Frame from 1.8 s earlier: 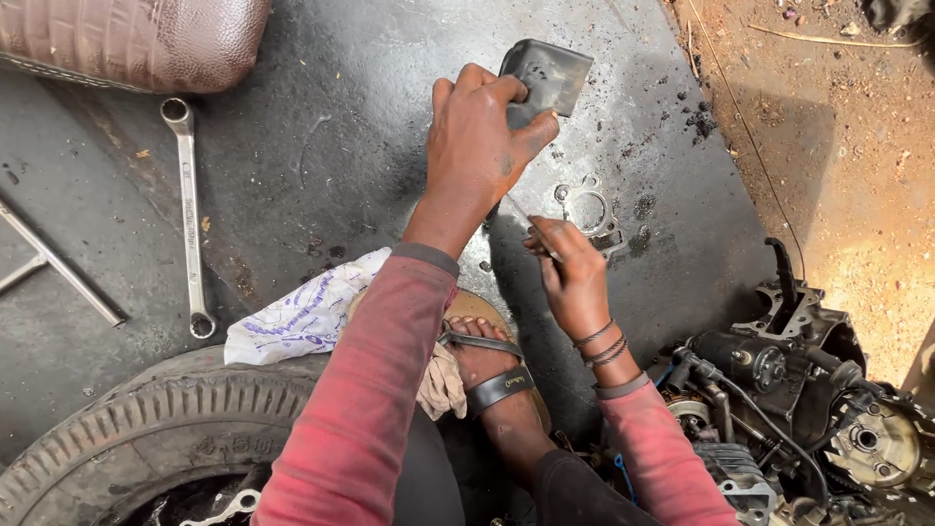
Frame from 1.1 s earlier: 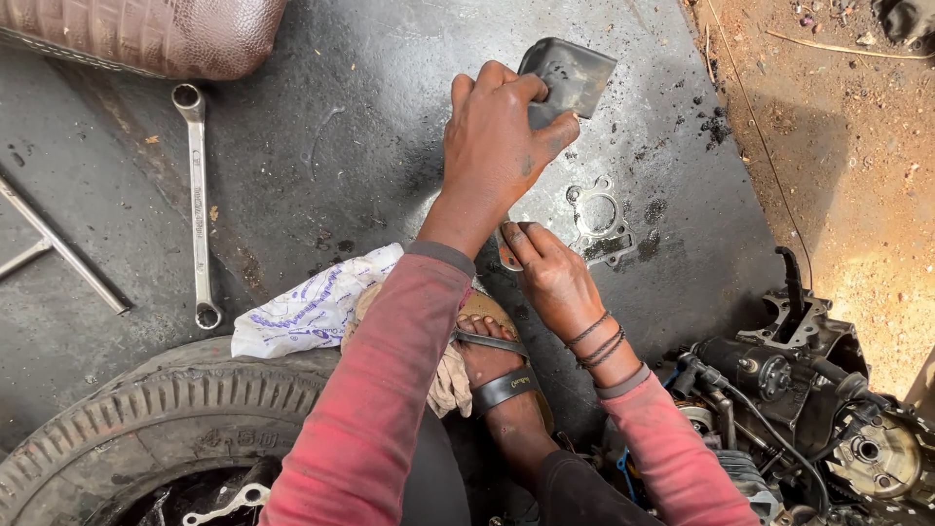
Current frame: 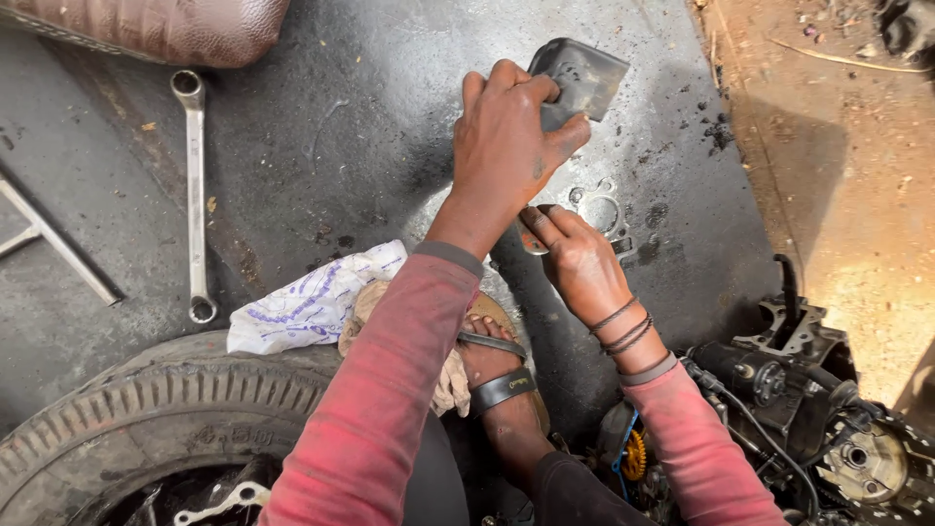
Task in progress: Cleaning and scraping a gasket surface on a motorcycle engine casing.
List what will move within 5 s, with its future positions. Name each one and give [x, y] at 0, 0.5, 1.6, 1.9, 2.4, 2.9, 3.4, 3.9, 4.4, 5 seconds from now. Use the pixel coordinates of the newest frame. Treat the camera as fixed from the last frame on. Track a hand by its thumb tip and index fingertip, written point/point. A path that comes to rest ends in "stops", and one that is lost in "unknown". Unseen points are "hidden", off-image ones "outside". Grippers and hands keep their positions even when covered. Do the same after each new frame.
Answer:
dark metal engine cover: [555, 114] [551, 115] [554, 115] [551, 112] [552, 114] [556, 116] [551, 115] [551, 120] [530, 142] [471, 141]
flat rusty metal scraper blade: [529, 234] [518, 248] [508, 257] [514, 253] [516, 236] [536, 231] [517, 268] [519, 251] [560, 199] [784, 165]
left hand: [584, 131]/[551, 99] [583, 132]/[546, 102] [583, 133]/[548, 101] [584, 128]/[548, 99] [580, 131]/[545, 102] [580, 131]/[547, 104] [579, 128]/[545, 100] [578, 131]/[545, 103] [540, 110]/[515, 87] [438, 112]/[424, 95]
right hand: [547, 246]/[522, 211] [543, 261]/[521, 220] [536, 269]/[510, 234] [536, 263]/[517, 225] [532, 248]/[514, 216] [540, 250]/[523, 218] [545, 286]/[507, 244] [547, 263]/[509, 230] [595, 219]/[576, 196] [782, 178]/[782, 164]

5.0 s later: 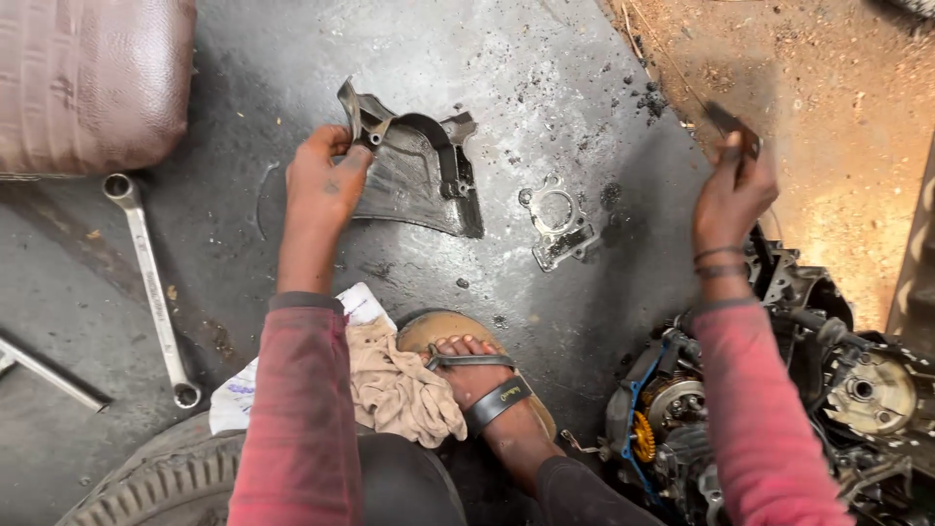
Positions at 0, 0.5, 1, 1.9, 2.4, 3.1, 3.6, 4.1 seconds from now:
dark metal engine cover: [406, 168] [417, 162] [421, 155] [431, 155] [438, 146] [423, 157] [435, 135] [453, 134]
flat rusty metal scraper blade: [728, 124] [693, 182] [531, 152] [496, 141] [503, 156] [541, 183] [544, 181] [532, 174]
left hand: [364, 149]/[351, 134] [365, 143]/[356, 129] [397, 134]/[389, 126] [425, 134]/[397, 105] [401, 138]/[391, 117] [367, 172]/[374, 143] [377, 165]/[380, 119] [402, 156]/[403, 115]
right hand: [728, 138]/[726, 124] [693, 187]/[690, 168] [537, 153]/[533, 151] [503, 141]/[512, 158] [512, 163]/[513, 158] [551, 189]/[540, 195] [550, 193]/[550, 180] [550, 188]/[543, 179]

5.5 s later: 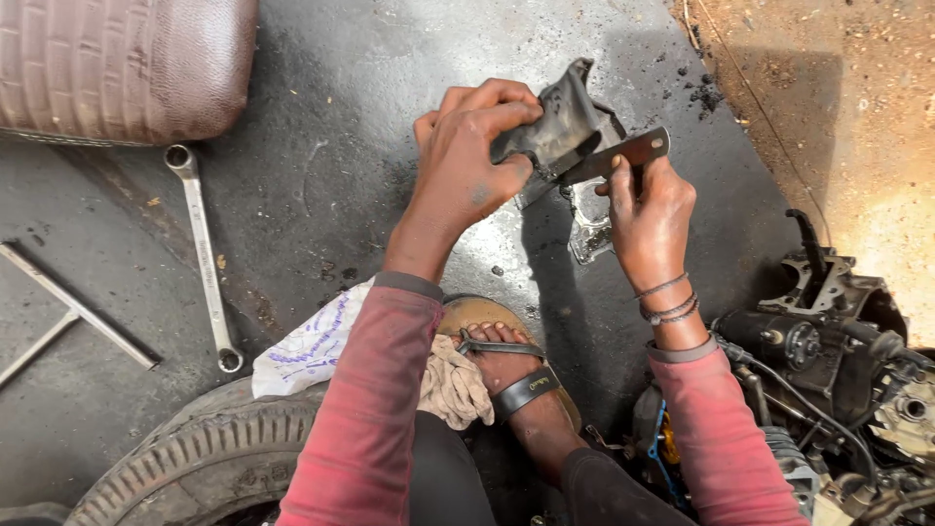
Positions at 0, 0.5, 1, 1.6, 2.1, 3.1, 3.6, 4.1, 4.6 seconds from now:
dark metal engine cover: [555, 131] [553, 118] [554, 116] [443, 118] [433, 115] [451, 118] [434, 145] [414, 139] [416, 160]
flat rusty metal scraper blade: [614, 156] [646, 142] [781, 131] [672, 231] [641, 232] stops
beige cloth rag: [453, 383] [453, 383] [453, 383] [453, 383] [441, 380] [460, 336] [481, 246] [405, 200] [544, 369]
left hand: [515, 166]/[535, 125] [513, 160]/[530, 114] [515, 150]/[520, 104] [428, 106]/[404, 74] [415, 99]/[387, 71] [486, 144]/[431, 110] [438, 121]/[393, 111] [408, 117]/[380, 130] [407, 107]/[378, 130]
right hand: [619, 159]/[623, 165] [661, 142]/[649, 147] [790, 144]/[792, 127] [682, 256]/[664, 266] [495, 421]/[469, 401] [459, 399]/[420, 352] [493, 226]/[495, 196] [412, 230]/[405, 175] [580, 316]/[545, 292]

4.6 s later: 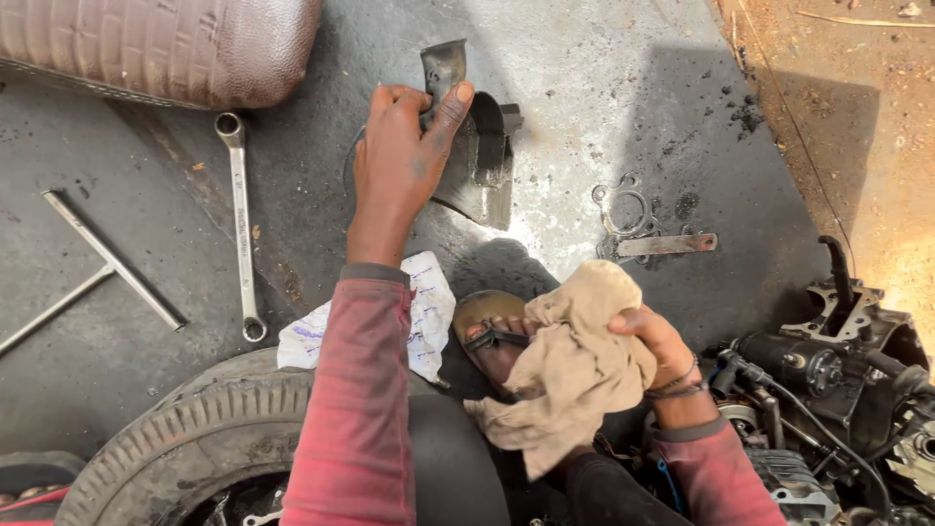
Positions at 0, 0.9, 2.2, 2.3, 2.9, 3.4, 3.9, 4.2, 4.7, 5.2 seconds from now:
dark metal engine cover: [467, 146] [478, 150] [471, 132] [472, 136] [469, 127] [464, 100] [457, 105] [468, 141] [465, 146] [467, 133]
beige cloth rag: [573, 365] [466, 370] [465, 241] [464, 239] [449, 252] [452, 247] [451, 251] [440, 332] [578, 387] [460, 301]
left hand: [471, 92]/[430, 113] [485, 99]/[442, 117] [493, 96]/[445, 111] [494, 98]/[446, 111] [494, 103]/[448, 112] [487, 100]/[442, 106] [477, 93]/[433, 105] [481, 90]/[437, 106] [475, 93]/[431, 106] [483, 85]/[437, 99]
right hand: [609, 317]/[573, 292] [502, 392]/[481, 355] [492, 253]/[482, 197] [490, 246]/[488, 193] [486, 219]/[494, 198] [478, 203]/[470, 175] [477, 212]/[470, 183] [521, 401]/[529, 385] [642, 385]/[602, 384] [493, 283]/[507, 225]

